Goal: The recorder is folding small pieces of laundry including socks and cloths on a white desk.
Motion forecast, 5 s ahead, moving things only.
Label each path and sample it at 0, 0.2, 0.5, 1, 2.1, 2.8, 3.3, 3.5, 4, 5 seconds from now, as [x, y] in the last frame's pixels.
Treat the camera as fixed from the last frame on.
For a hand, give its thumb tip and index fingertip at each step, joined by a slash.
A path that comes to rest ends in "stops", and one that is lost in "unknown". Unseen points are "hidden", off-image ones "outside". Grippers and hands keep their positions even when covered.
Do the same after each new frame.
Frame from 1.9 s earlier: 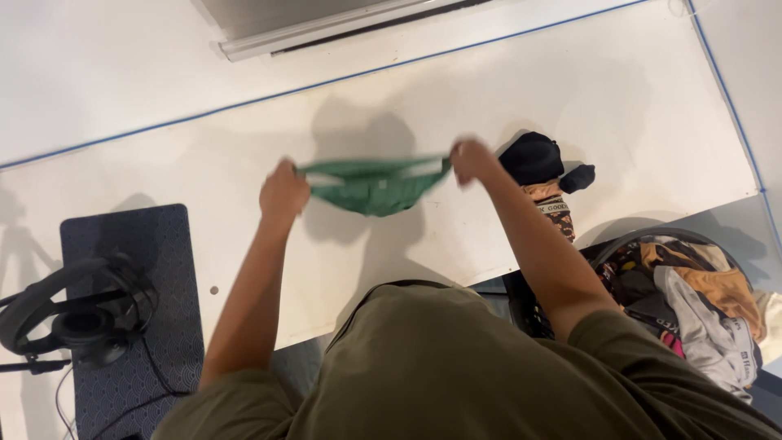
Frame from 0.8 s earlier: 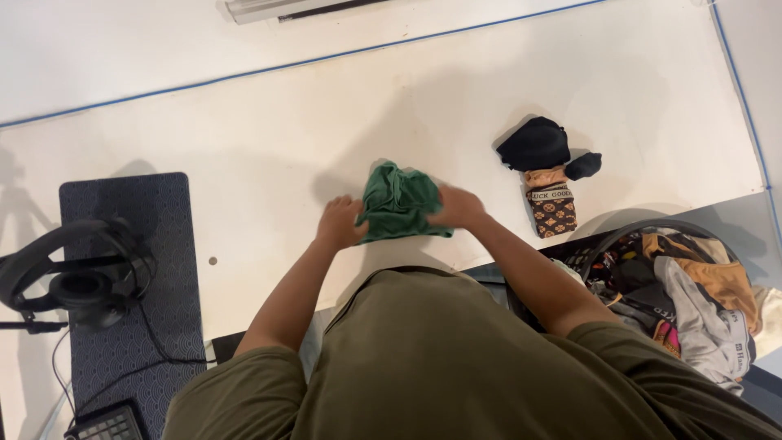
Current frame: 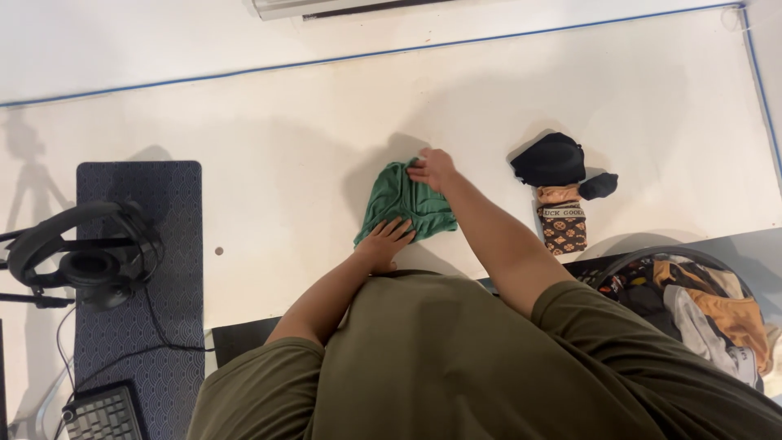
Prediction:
green underwear: [402, 204] [399, 204] [401, 204] [406, 204] [424, 195] [431, 194] [423, 205] stops
left hand: [393, 266]/[413, 232] [393, 267]/[414, 232] [396, 270]/[414, 232] [399, 272]/[415, 234] [373, 233]/[378, 229] [378, 225]/[380, 221] [378, 210]/[368, 213] [390, 215]/[382, 214] [385, 225]/[378, 225] [365, 219]/[361, 218]
right hand: [426, 149]/[423, 153] [401, 189]/[419, 188] [410, 189]/[412, 188] [426, 160]/[425, 163] [471, 235]/[465, 224] [473, 228]/[468, 214] [449, 210]/[452, 207] [457, 220]/[457, 218] [454, 224]/[454, 220] [493, 228]/[487, 227]

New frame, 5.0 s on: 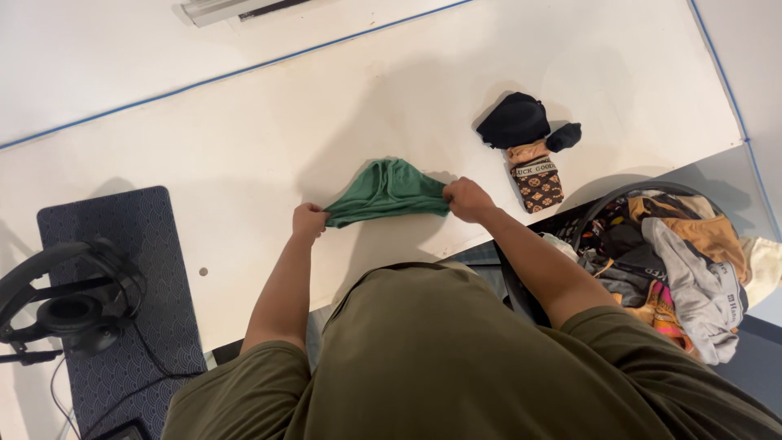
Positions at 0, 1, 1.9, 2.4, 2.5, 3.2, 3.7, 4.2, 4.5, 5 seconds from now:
left hand: [328, 215]/[324, 214] [334, 244]/[337, 237] [330, 229]/[331, 222] [328, 222]/[326, 222] [327, 218]/[325, 217] [329, 215]/[323, 201] [341, 223]/[342, 211] [334, 214]/[337, 214] [335, 215]/[334, 216] [362, 229]/[365, 202]
right hand: [455, 201]/[448, 201] [437, 214]/[432, 207] [432, 208]/[429, 207] [430, 189]/[432, 187] [427, 190]/[431, 187] [430, 197]/[429, 178] [417, 214]/[409, 206] [418, 185]/[414, 186] [419, 190]/[416, 189] [418, 212]/[418, 193]

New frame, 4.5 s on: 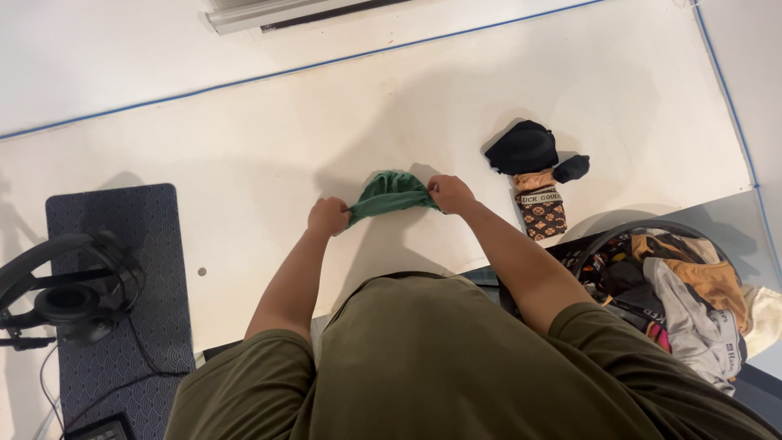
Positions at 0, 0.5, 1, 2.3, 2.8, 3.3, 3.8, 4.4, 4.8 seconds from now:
green underwear: [392, 196] [393, 194] [386, 193] [391, 189] [383, 184] [374, 183] [358, 190] [386, 194] [395, 190]
left hand: [349, 211]/[348, 212] [374, 227]/[379, 201] [366, 226]/[367, 198] [347, 182]/[349, 186] [392, 224]/[404, 191] [403, 231]/[403, 187] [396, 231]/[396, 198] [370, 202]/[352, 203] [381, 216]/[371, 214]
right hand: [433, 193]/[431, 191] [432, 214]/[433, 195] [430, 211]/[419, 194] [427, 185]/[435, 181] [428, 185]/[436, 182] [414, 180]/[417, 178] [383, 185]/[373, 179] [384, 203]/[382, 198] [399, 215]/[388, 201]

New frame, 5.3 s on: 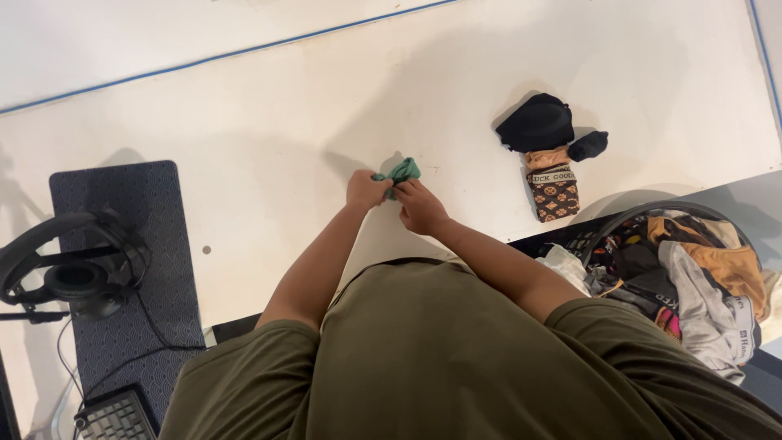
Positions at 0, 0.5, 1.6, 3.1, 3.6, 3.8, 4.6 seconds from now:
green underwear: [400, 174] [403, 170] [401, 181] [408, 163] [404, 150] [406, 148] [405, 158]
left hand: [390, 182]/[384, 190] [398, 170]/[399, 175] [402, 189]/[390, 184] [412, 172]/[415, 153] [394, 154]/[387, 142] [405, 157]/[395, 133] [397, 160]/[400, 146]
right hand: [406, 210]/[394, 191] [402, 207]/[398, 193] [402, 171]/[409, 176] [425, 167]/[416, 153] [413, 155]/[424, 146] [410, 150]/[419, 147] [418, 159]/[425, 152]

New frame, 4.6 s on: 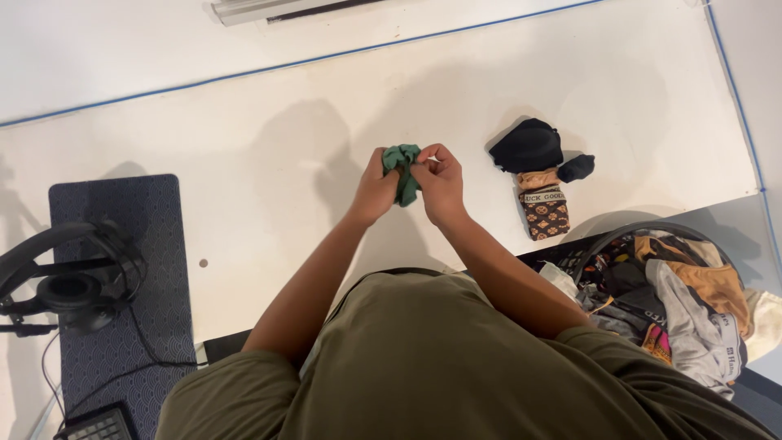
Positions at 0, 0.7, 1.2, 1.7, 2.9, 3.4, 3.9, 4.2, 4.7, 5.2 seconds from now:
green underwear: [402, 169] [385, 164] [399, 167] [405, 173] [401, 175] [399, 169] [409, 175] [410, 175] [415, 187] [415, 164]
left hand: [394, 170]/[396, 157] [382, 165]/[380, 159] [395, 179]/[390, 142] [402, 175]/[401, 162] [376, 169]/[388, 163] [382, 156]/[394, 151] [386, 165]/[399, 155] [384, 160]/[400, 158] [400, 168]/[416, 175] [406, 163]/[397, 152]
right hand: [414, 169]/[421, 162] [387, 200]/[393, 172] [423, 164]/[422, 155] [426, 168]/[426, 160] [420, 186]/[418, 163] [422, 163]/[407, 162] [437, 165]/[416, 168] [444, 166]/[422, 162] [437, 167]/[421, 179] [423, 178]/[421, 177]

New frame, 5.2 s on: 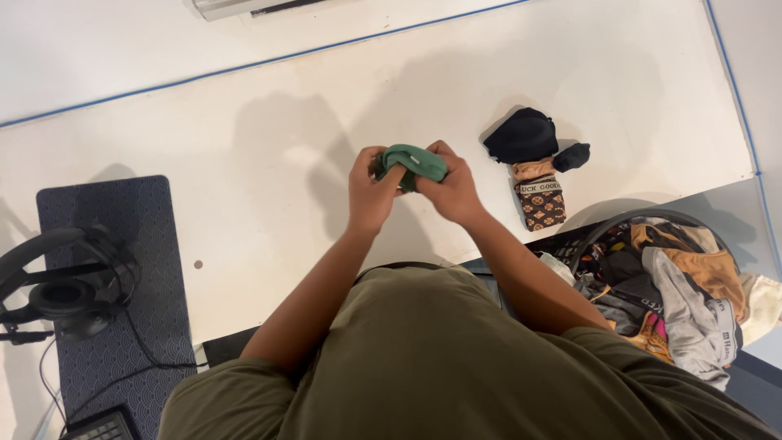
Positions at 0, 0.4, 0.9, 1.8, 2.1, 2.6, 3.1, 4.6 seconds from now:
green underwear: [412, 164] [415, 160] [412, 168] [417, 191] [418, 185] [408, 177] [412, 175] [416, 182]
left hand: [403, 163]/[394, 152] [394, 161]/[396, 153] [387, 168]/[389, 163] [396, 186]/[405, 188] [413, 181]/[403, 183] [382, 163]/[391, 161] [404, 168]/[404, 168] [408, 172]/[408, 176]
right hand: [420, 178]/[418, 177] [431, 154]/[434, 154] [440, 159]/[418, 154] [434, 182]/[430, 188] [435, 173]/[424, 179] [422, 185]/[427, 191] [423, 181]/[424, 185] [432, 185]/[426, 187]

